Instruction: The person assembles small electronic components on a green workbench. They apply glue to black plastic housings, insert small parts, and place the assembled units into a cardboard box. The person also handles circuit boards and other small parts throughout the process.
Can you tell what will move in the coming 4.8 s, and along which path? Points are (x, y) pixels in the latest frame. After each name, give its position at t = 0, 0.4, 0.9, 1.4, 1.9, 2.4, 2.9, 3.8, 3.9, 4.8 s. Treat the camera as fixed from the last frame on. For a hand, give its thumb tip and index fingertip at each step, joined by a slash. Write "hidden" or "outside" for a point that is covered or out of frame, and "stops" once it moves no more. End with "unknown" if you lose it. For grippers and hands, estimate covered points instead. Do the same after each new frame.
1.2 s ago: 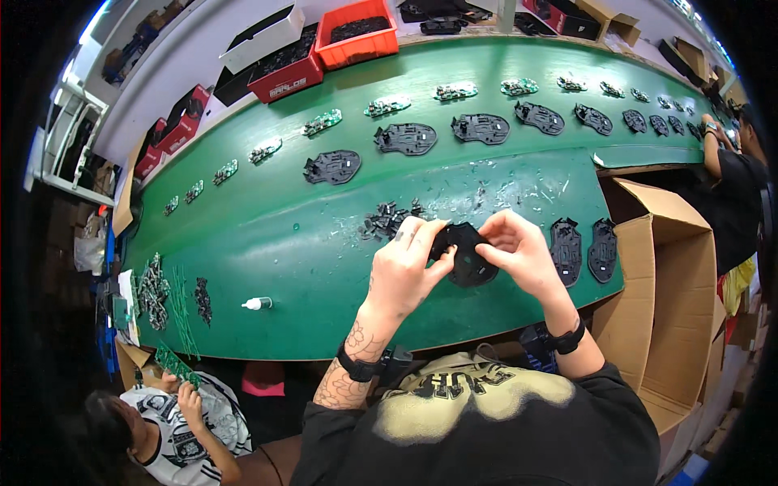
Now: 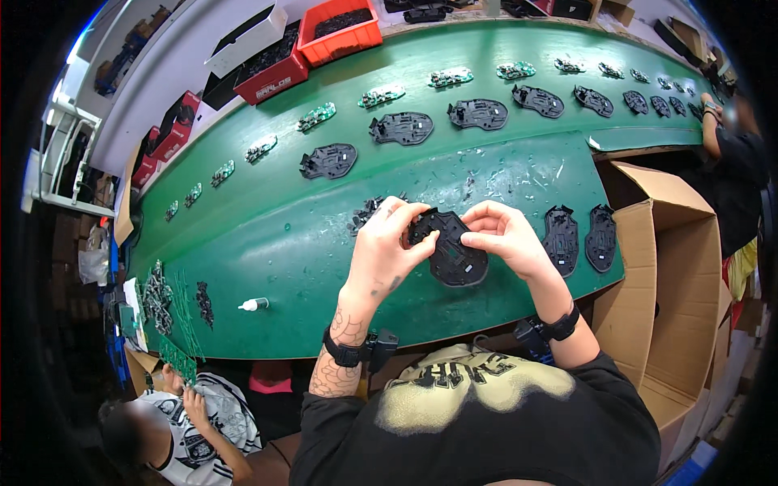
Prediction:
black plastic mouse housing: (450, 248) (451, 259) (397, 208) (276, 177) (268, 181) stops
black plastic mouse housing: (560, 239) (560, 239) (548, 252) (539, 260) (415, 277) (348, 276) (349, 266) (259, 187) (228, 185) (229, 204)
black plastic mouse housing: (601, 238) (601, 238) (601, 238) (601, 238) (601, 238) (601, 238) (601, 238) (601, 238) (601, 238) (567, 245)
left hand: (434, 236)/(429, 210) (439, 243)/(436, 216) (382, 196)/(374, 173) (262, 183)/(246, 189) (431, 278)/(421, 247) (345, 276)/(339, 254) (366, 270)/(332, 244) (235, 191)/(233, 183) (213, 193)/(211, 188) (360, 302)/(369, 278)
right hand: (464, 239)/(462, 220) (465, 258)/(447, 223) (495, 211)/(492, 180) (546, 235)/(548, 220) (418, 256)/(408, 243) (406, 197)/(399, 193) (376, 248)/(376, 240) (519, 196)/(518, 179) (573, 204)/(572, 192) (580, 231)/(591, 212)

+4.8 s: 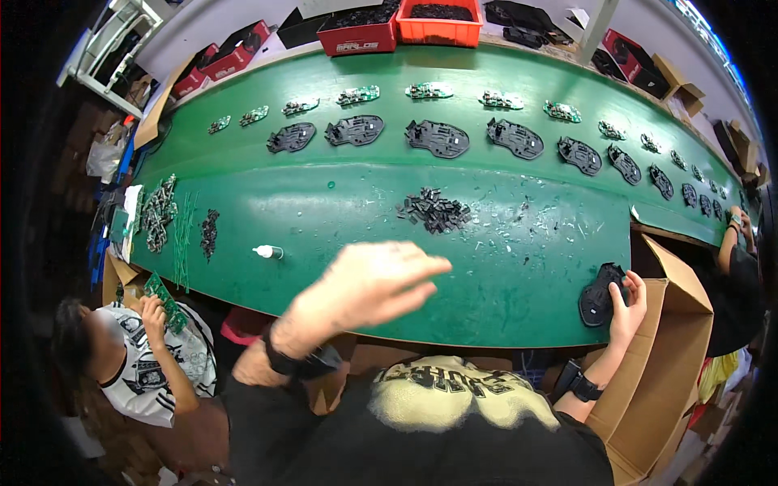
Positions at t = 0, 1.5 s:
black plastic mouse housing: (601, 295) (381, 249)
left hand: (425, 287)/(446, 265) (400, 264)/(378, 222)
right hand: (612, 287)/(626, 273) (417, 246)/(418, 234)

